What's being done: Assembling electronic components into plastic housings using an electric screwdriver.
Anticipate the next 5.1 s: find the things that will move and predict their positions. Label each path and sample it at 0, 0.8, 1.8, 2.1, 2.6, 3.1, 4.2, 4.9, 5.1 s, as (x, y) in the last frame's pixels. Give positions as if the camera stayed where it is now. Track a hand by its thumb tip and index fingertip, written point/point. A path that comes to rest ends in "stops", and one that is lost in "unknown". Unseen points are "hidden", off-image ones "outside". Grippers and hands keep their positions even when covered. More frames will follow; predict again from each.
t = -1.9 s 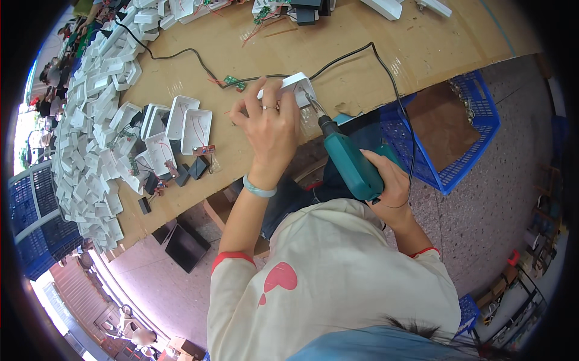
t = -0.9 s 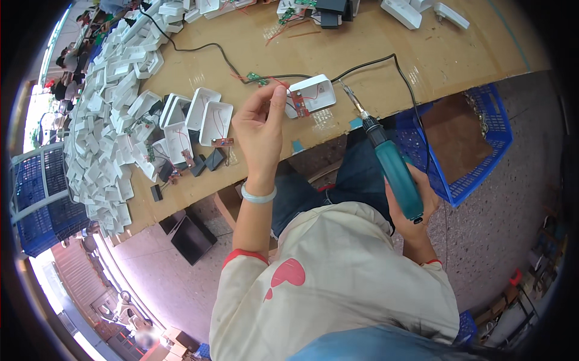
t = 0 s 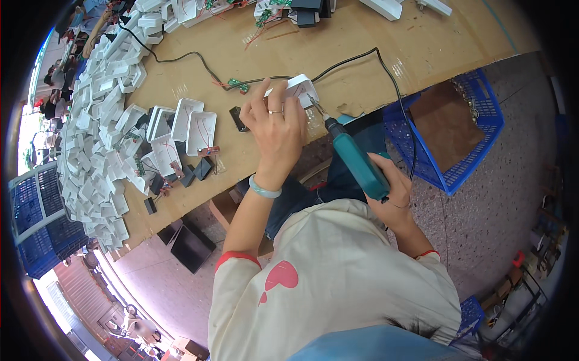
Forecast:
teal soldering gun: (356, 161) (347, 152) (346, 157) (356, 162) (394, 155) (386, 137) (400, 124) (395, 123) (387, 120)
white plastic housing: (294, 93) (294, 94) (294, 93) (296, 94) (278, 102) (207, 109) (207, 120) stops
small green circuit board with red wires: (238, 86) (238, 86) (238, 86) (238, 86) (238, 86) (238, 86) (238, 86) (240, 90) (230, 60)
circuit board wired to black battery: (240, 118) (240, 118) (240, 118) (240, 118) (231, 118) hidden (196, 161) stops
left hand: (296, 106)/(291, 103) (295, 106)/(291, 104) (294, 106)/(291, 106) (296, 106)/(292, 106) (284, 121)/(272, 102) (220, 102)/(173, 98) (266, 108)/(250, 99) (217, 73)/(214, 83) (199, 46)/(204, 51)
right hand: (364, 179)/(368, 155) (361, 172)/(361, 147) (359, 174)/(361, 150) (366, 180)/(369, 152) (383, 168)/(395, 152) (378, 152)/(389, 140) (386, 139)/(397, 127) (390, 135)/(399, 129) (382, 135)/(394, 123)

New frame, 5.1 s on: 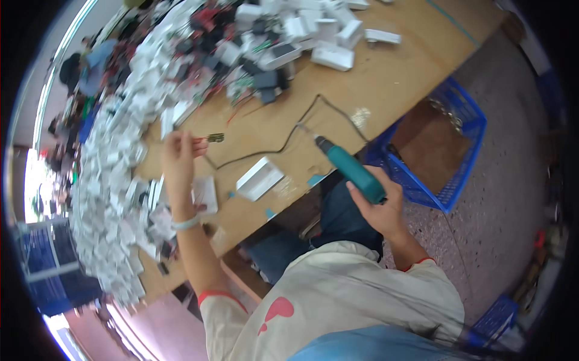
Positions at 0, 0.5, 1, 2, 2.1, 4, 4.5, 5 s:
teal soldering gun: (352, 170) (362, 164) (360, 167) (349, 206) (341, 208) (323, 207) (322, 206) (320, 211)
circuit board wired to black battery: hidden hidden (181, 70) (219, 204) (228, 224) (236, 222) stops
left hand: (187, 129)/(192, 131) (265, 12)/(257, 10) (181, 83)/(172, 67) (250, 179)/(248, 175) (259, 185)/(259, 181) (265, 177)/(263, 173) stops
right hand: (351, 184)/(358, 171) (355, 180)/(363, 172) (353, 184)/(361, 171) (344, 219)/(349, 205) (341, 220)/(344, 205) (338, 220)/(329, 197) (339, 221)/(330, 198) (331, 223)/(328, 200)

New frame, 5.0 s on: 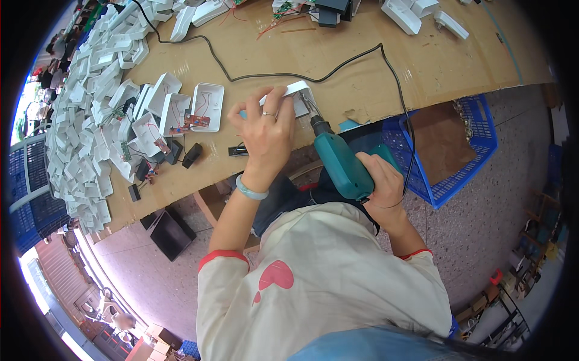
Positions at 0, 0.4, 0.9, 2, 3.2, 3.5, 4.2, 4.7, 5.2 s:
teal soldering gun: (341, 162) (341, 165) (351, 171) (353, 169) (345, 161) (342, 162) (342, 165) (352, 173) (370, 175)
left hand: (287, 107)/(289, 101) (287, 107)/(288, 101) (290, 107)/(288, 102) (288, 107)/(289, 99) (289, 106)/(287, 99) (289, 105)/(287, 99) (290, 106)/(287, 99) (291, 107)/(288, 100) (240, 146)/(224, 138)
right hand: (349, 180)/(356, 154) (351, 180)/(354, 156) (355, 186)/(361, 160) (359, 184)/(362, 159) (353, 179)/(357, 153) (349, 180)/(356, 154) (349, 181)/(355, 157) (355, 185)/(363, 160) (368, 185)/(377, 165)

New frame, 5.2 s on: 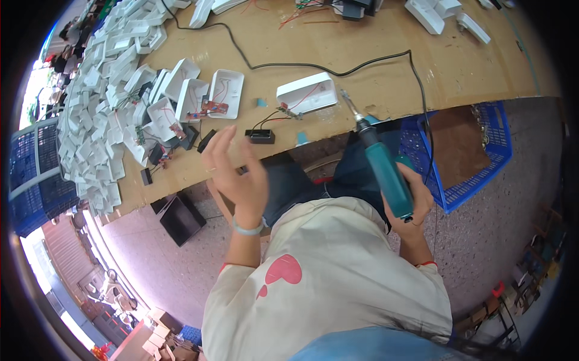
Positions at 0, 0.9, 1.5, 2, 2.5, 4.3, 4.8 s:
teal soldering gun: (386, 173) (388, 175) (387, 177) (392, 176) (380, 180) (362, 167) (358, 169)
circuit board wired to black battery: (262, 134) (270, 108) (260, 121) (252, 131) stops
left hand: (257, 136)/(242, 127) (282, 124)/(281, 115) (298, 109)/(306, 103) (309, 102)/(308, 96) (314, 112)/(317, 104) (317, 103)/(316, 99) (317, 103)/(316, 98)
right hand: (384, 183)/(394, 164) (384, 182)/(395, 166) (382, 184)/(394, 168) (385, 182)/(396, 167) (379, 192)/(388, 173) (370, 187)/(376, 160) (365, 184)/(373, 163)

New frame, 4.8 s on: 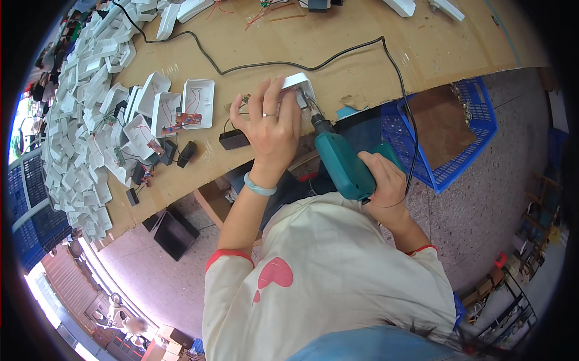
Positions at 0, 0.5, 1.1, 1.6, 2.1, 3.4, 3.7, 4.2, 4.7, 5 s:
teal soldering gun: (342, 162) (346, 165) (380, 160) (381, 150) (394, 142) (400, 135) (399, 137) (390, 148) (380, 157) (381, 156)
white plastic housing: (289, 93) (289, 93) (282, 91) (167, 86) (184, 85) stops
white plastic housing: (167, 23) (167, 23) (167, 23) (167, 23) (166, 12) (286, 84) stops
circuit board wired to black battery: (233, 138) (233, 139) (227, 142) (213, 129) (202, 119) stops
circuit board wired to black battery: hidden hidden (318, 4) (318, 4) (318, 4) (306, 7) (294, 9) (245, 105) (247, 110) (248, 109)
left hand: (292, 100)/(291, 95) (292, 100)/(291, 96) (288, 106)/(276, 94) (191, 86)/(163, 85) (164, 28)/(158, 25) (253, 27)/(259, 24) (226, 19)/(229, 15) (238, 90)/(242, 82) (291, 120)/(291, 119) (296, 121)/(300, 123)
right hand: (351, 177)/(357, 154) (353, 180)/(358, 153) (375, 169)/(385, 153) (374, 159)/(386, 142) (383, 151)/(398, 138) (389, 146)/(403, 136) (389, 154)/(401, 135) (378, 161)/(390, 145) (374, 166)/(385, 151) (373, 166)/(385, 151)

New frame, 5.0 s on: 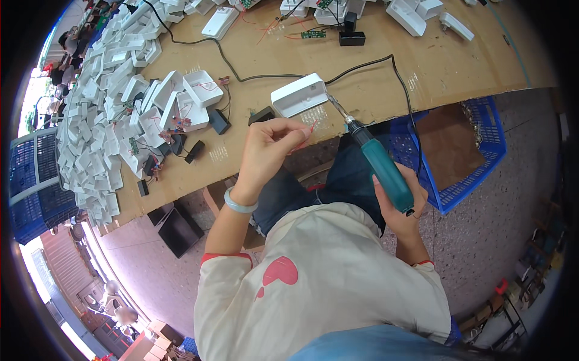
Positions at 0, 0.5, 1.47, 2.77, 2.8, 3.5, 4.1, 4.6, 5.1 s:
teal soldering gun: (384, 170) (379, 170) (356, 153) (351, 153) (351, 153) (348, 155) (352, 162) (374, 176) (383, 177)
circuit board wired to black battery: (261, 116) (261, 117) (251, 113) (252, 113) (252, 113) (249, 113) (249, 113) (251, 108) (254, 108)
left hand: (306, 131)/(309, 132) (303, 130)/(304, 132) (304, 100)/(300, 95) (305, 103)/(298, 95) (304, 103)/(298, 95) (298, 100)/(298, 94) (297, 100)/(297, 94) (301, 105)/(297, 98) (313, 120)/(311, 113)
right hand: (376, 179)/(387, 164) (374, 180)/(384, 165) (363, 170)/(367, 145) (365, 169)/(364, 140) (364, 169)/(364, 140) (367, 167)/(365, 144) (367, 172)/(366, 146) (376, 186)/(384, 164) (384, 185)/(392, 166)

